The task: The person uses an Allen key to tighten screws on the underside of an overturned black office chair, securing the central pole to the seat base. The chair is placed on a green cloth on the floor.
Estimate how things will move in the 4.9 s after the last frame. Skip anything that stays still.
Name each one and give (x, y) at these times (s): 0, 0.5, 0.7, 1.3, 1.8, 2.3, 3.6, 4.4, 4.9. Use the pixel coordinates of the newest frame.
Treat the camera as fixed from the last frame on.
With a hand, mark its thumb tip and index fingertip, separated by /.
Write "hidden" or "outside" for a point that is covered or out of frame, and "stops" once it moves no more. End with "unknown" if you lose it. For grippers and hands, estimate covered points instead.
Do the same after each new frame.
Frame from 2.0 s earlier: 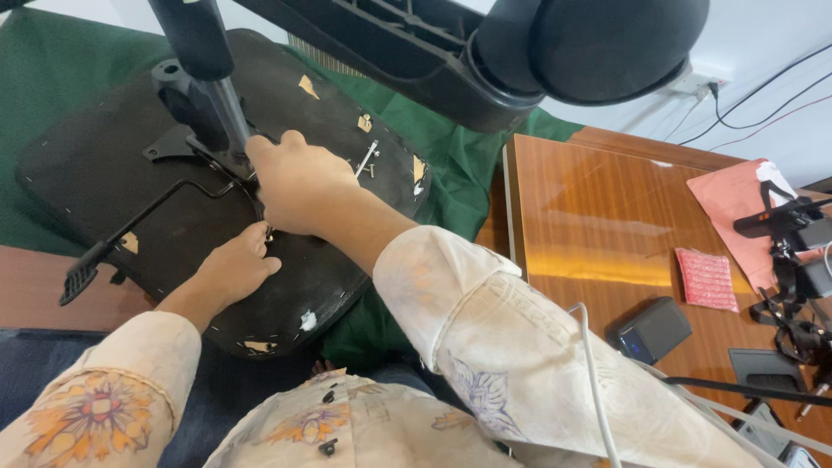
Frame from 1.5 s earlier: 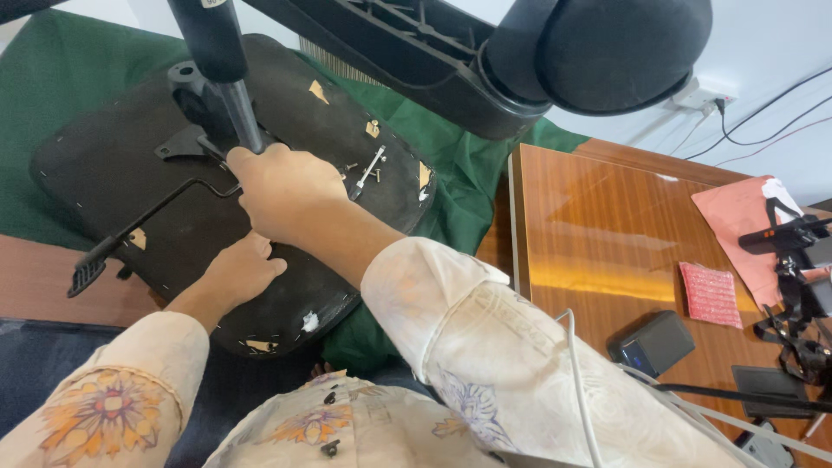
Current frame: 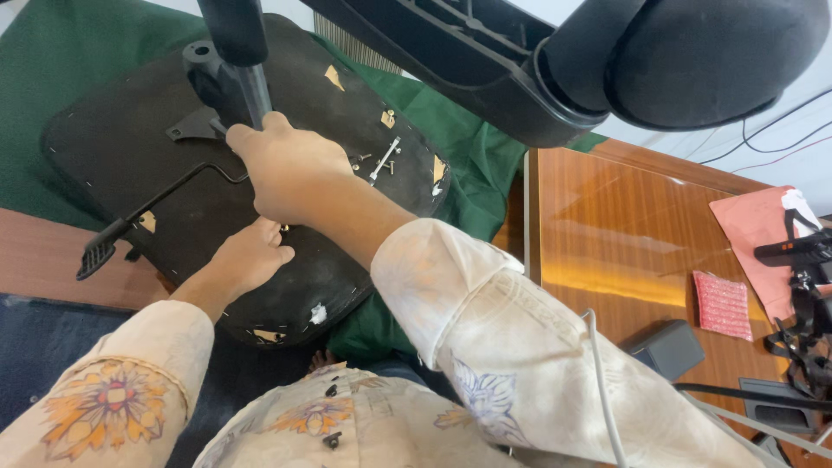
right hand: (275, 198)/(248, 150) (272, 199)/(249, 150) (274, 206)/(251, 154) (280, 200)/(256, 150) (278, 203)/(257, 153) (275, 200)/(253, 155) (269, 186)/(273, 153) (290, 195)/(284, 146) (276, 209)/(256, 151)

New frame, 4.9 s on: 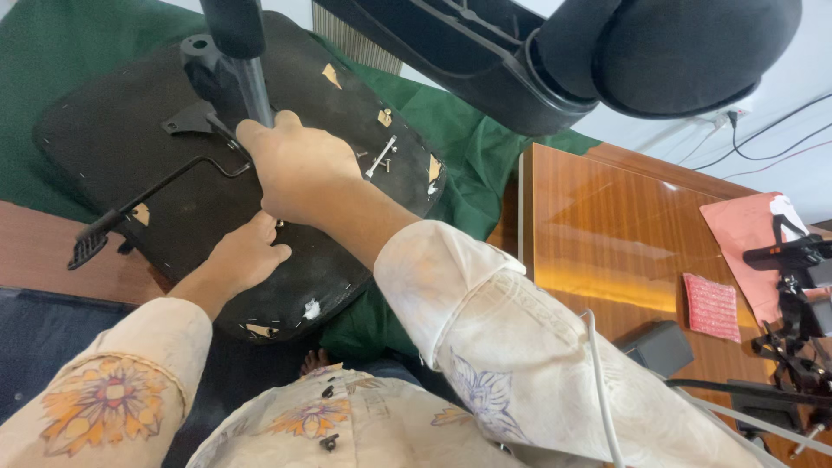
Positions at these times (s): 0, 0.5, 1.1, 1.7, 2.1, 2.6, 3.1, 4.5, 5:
right hand: (277, 204)/(258, 146) (286, 201)/(261, 143) (257, 182)/(270, 157) (265, 182)/(269, 154) (281, 195)/(280, 146) (272, 195)/(264, 157) (275, 194)/(280, 145) (280, 215)/(271, 153) (284, 176)/(308, 158)

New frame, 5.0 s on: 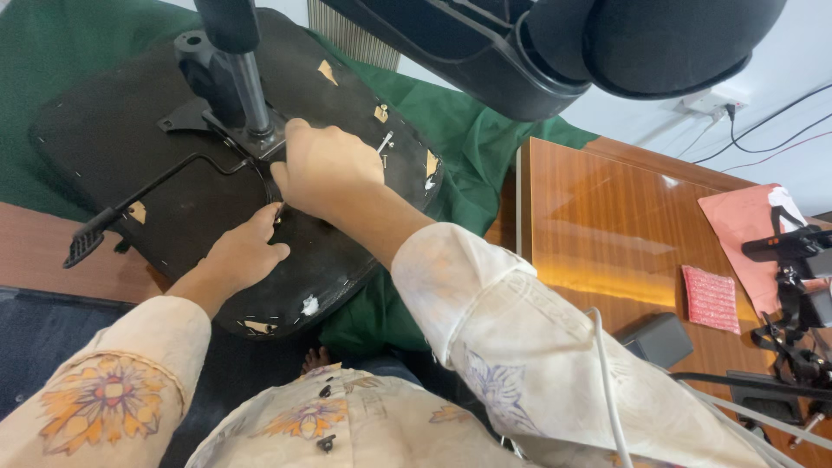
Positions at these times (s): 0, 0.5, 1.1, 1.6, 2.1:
metal hex key tool: (281, 209) hidden hidden (298, 200) (291, 206)
right hand: (278, 171)/(303, 153) (276, 214)/(264, 157) (267, 189)/(273, 163) (328, 194)/(317, 163) (308, 195)/(312, 171)

